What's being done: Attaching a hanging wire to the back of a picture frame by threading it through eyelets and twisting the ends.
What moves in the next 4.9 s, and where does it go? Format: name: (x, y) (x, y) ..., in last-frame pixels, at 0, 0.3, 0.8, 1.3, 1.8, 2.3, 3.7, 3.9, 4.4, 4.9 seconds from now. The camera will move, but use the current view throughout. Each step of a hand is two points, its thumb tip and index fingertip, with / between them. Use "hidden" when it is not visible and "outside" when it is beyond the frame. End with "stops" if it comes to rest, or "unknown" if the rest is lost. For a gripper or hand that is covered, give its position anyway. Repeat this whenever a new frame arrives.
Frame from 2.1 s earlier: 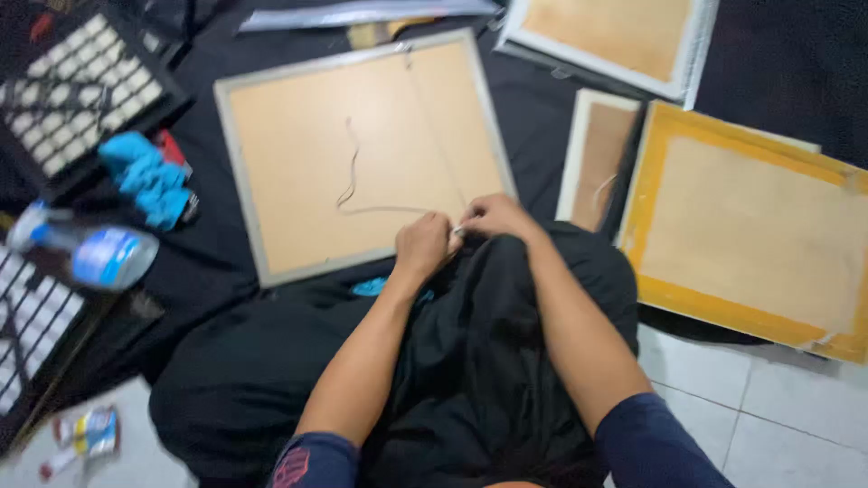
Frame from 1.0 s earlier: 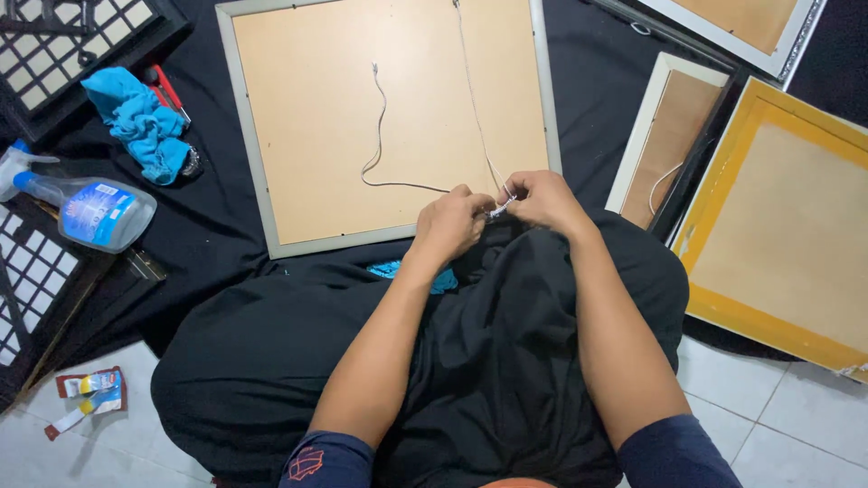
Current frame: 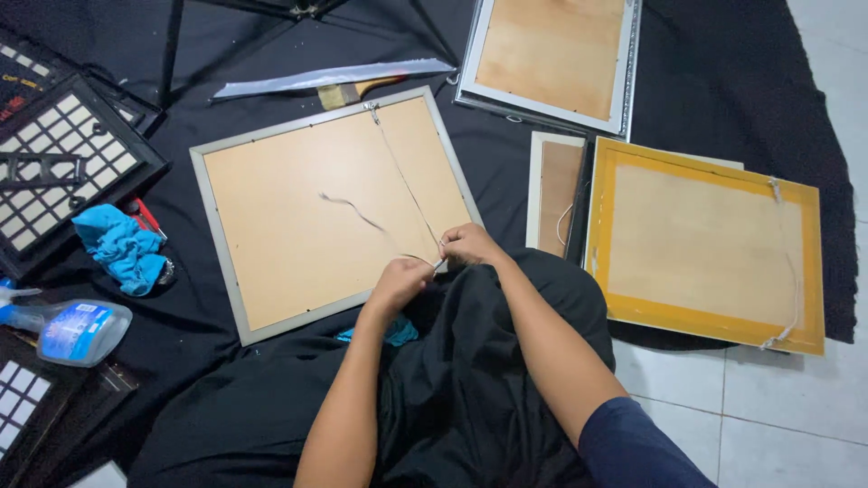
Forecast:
white hanging cord: (411, 256) (409, 255) (414, 244) (416, 247) (409, 241) (430, 262) (397, 241) (392, 239) (385, 241) (383, 238)
left hand: (429, 280)/(433, 279) (288, 234)/(293, 234) (441, 279)/(433, 262) (440, 278)/(437, 272) (438, 276)/(432, 263) (437, 284)/(431, 288) (431, 256)/(428, 257) (427, 250)/(426, 254) (418, 250)/(423, 252) (402, 249)/(401, 247)
right hand: (443, 254)/(442, 255) (445, 251)/(444, 254) (447, 248)/(446, 249) (447, 249)/(445, 249) (447, 256)/(443, 253) (448, 272)/(447, 268) (450, 263)/(438, 255) (452, 271)/(445, 270) (447, 265)/(440, 255) (444, 250)/(446, 240)

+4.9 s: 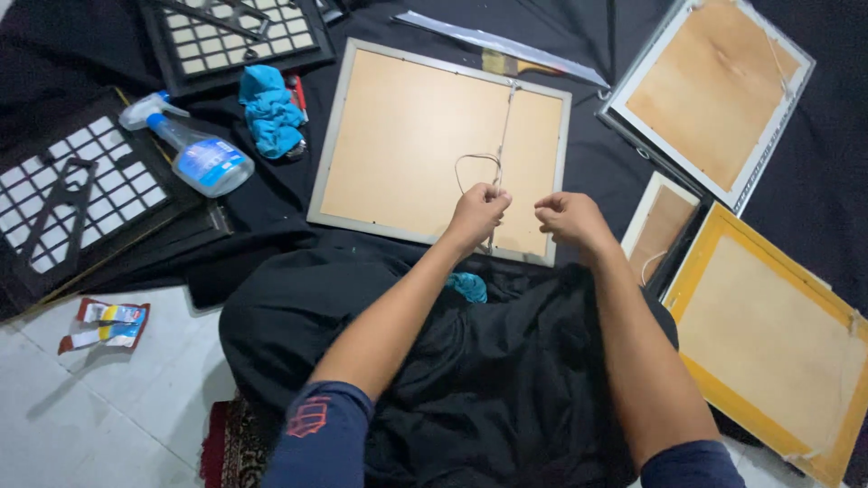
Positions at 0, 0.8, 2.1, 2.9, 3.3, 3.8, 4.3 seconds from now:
white hanging cord: (494, 182) (507, 189) (482, 190) (471, 190) (500, 213) (532, 154) (471, 209)
left hand: (509, 197)/(502, 197) (524, 212)/(517, 208) (502, 210)/(506, 209) (491, 192)/(469, 188) (503, 235)/(501, 217) (509, 233)/(497, 228) (495, 219)/(501, 223)
right hand: (539, 216)/(539, 210) (507, 216)/(518, 217) (536, 179)/(527, 181) (488, 226)/(490, 223) (513, 211)/(513, 203) (426, 93)/(439, 9) (491, 229)/(491, 225)

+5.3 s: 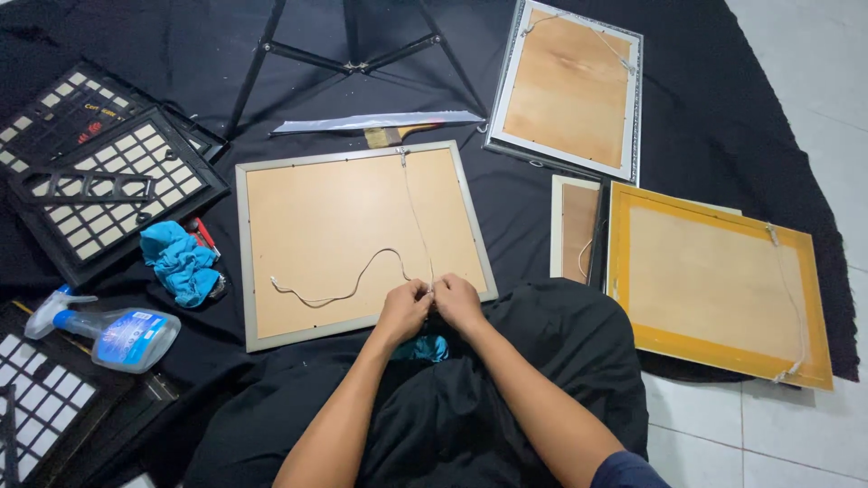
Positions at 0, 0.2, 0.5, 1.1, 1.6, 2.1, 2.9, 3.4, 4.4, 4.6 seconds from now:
white hanging cord: (406, 275) (399, 277) (403, 268) (420, 282) (405, 274) (404, 267) (410, 265) (399, 304) (400, 291) (399, 288)
left hand: (433, 298)/(432, 296) (427, 294)/(424, 299) (432, 290)/(429, 291) (435, 289)/(433, 289) (440, 293)/(438, 289) (438, 292)/(437, 288) (412, 278)/(423, 278) (358, 284)/(337, 268) (424, 307)/(426, 305) (428, 305)/(424, 305)
right hand: (438, 285)/(436, 288) (443, 300)/(427, 297) (439, 278)/(440, 264) (408, 258)/(394, 248) (436, 266)/(429, 254) (435, 275)/(439, 277) (437, 278)/(450, 266) (418, 291)/(417, 290) stops

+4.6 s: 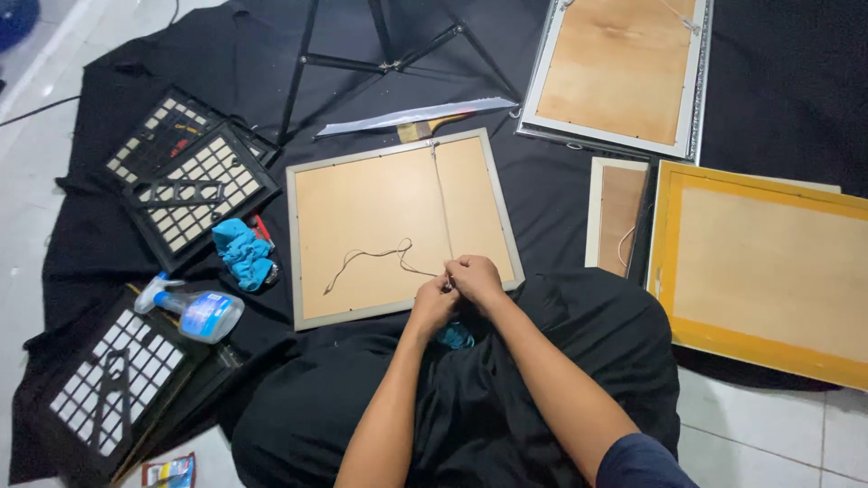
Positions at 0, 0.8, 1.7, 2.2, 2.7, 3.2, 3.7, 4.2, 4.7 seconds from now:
white hanging cord: (429, 274) (440, 270) (424, 259) (436, 256) (443, 261) (430, 262) (430, 262) (430, 262) (443, 248)
left hand: (460, 291)/(459, 291) (434, 263)/(439, 264) (432, 257)/(443, 249) (437, 301)/(407, 276) (476, 381)/(462, 363) (490, 379)/(480, 374) (510, 390)/(471, 370) (509, 369)/(498, 365) (458, 290)/(449, 287)
right hand: (445, 270)/(447, 278) (459, 273)/(460, 277) (450, 283)/(459, 274) (450, 285)/(454, 284) (452, 279)/(451, 281) (491, 238)/(487, 235) (510, 351)/(506, 313) (389, 357)/(380, 310) (450, 264)/(452, 258)

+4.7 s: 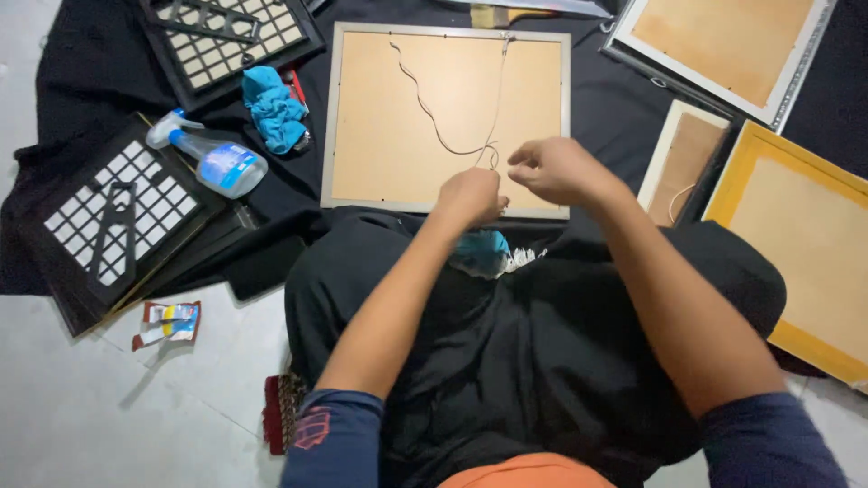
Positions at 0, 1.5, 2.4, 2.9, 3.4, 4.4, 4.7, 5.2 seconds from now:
white hanging cord: (486, 152) (490, 156) (481, 171) (481, 200) (455, 186) (503, 166) (496, 177) (497, 187)
left hand: (505, 202)/(492, 196) (492, 178)/(486, 187) (474, 141)/(475, 152) (405, 90)/(387, 71) (502, 182)/(497, 190) (501, 166)/(504, 174) (506, 170)/(507, 176) (498, 149)/(503, 174)
right hand: (519, 171)/(516, 165) (504, 171)/(515, 176) (500, 153)/(497, 163) (508, 156)/(507, 165) (502, 161)/(501, 167) (521, 105)/(518, 85) (517, 111)/(508, 90) (510, 173)/(506, 168)

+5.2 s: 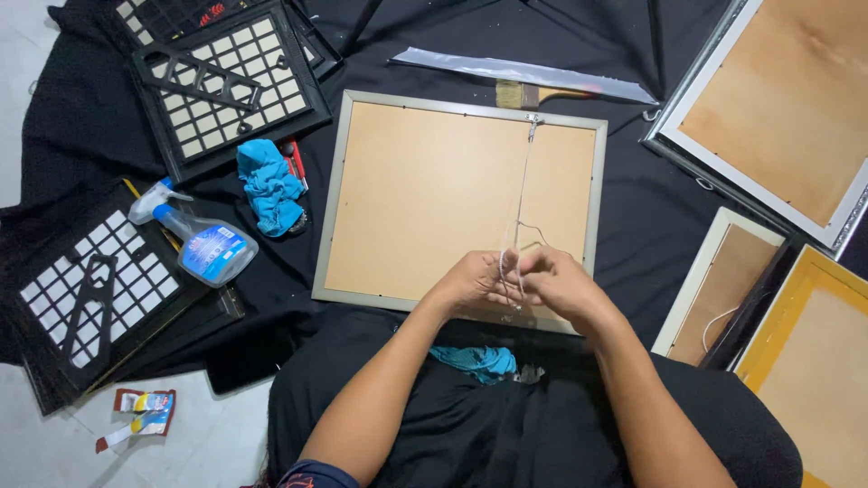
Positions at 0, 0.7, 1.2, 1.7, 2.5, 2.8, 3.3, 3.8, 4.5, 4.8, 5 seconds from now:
white hanging cord: (509, 271) (485, 279) (477, 261) (482, 258) (530, 293) (490, 325) (476, 302) (494, 283) (467, 251) stops
left hand: (515, 252)/(518, 272) (340, 178)/(359, 172) (519, 308)/(509, 299) (506, 297)/(499, 300) (529, 303)/(525, 311) (527, 306)/(526, 311) (505, 290)/(503, 295) (465, 236)/(468, 229) (509, 281)/(512, 285) stops
right hand: (526, 281)/(522, 270) (516, 271)/(511, 279) (515, 257)/(511, 266) (523, 307)/(510, 302) (571, 308)/(582, 313) (557, 254)/(549, 249) (515, 274)/(513, 276) (526, 261)/(527, 270) (512, 271)/(513, 299) (514, 280)/(521, 312) (525, 293)/(542, 313)

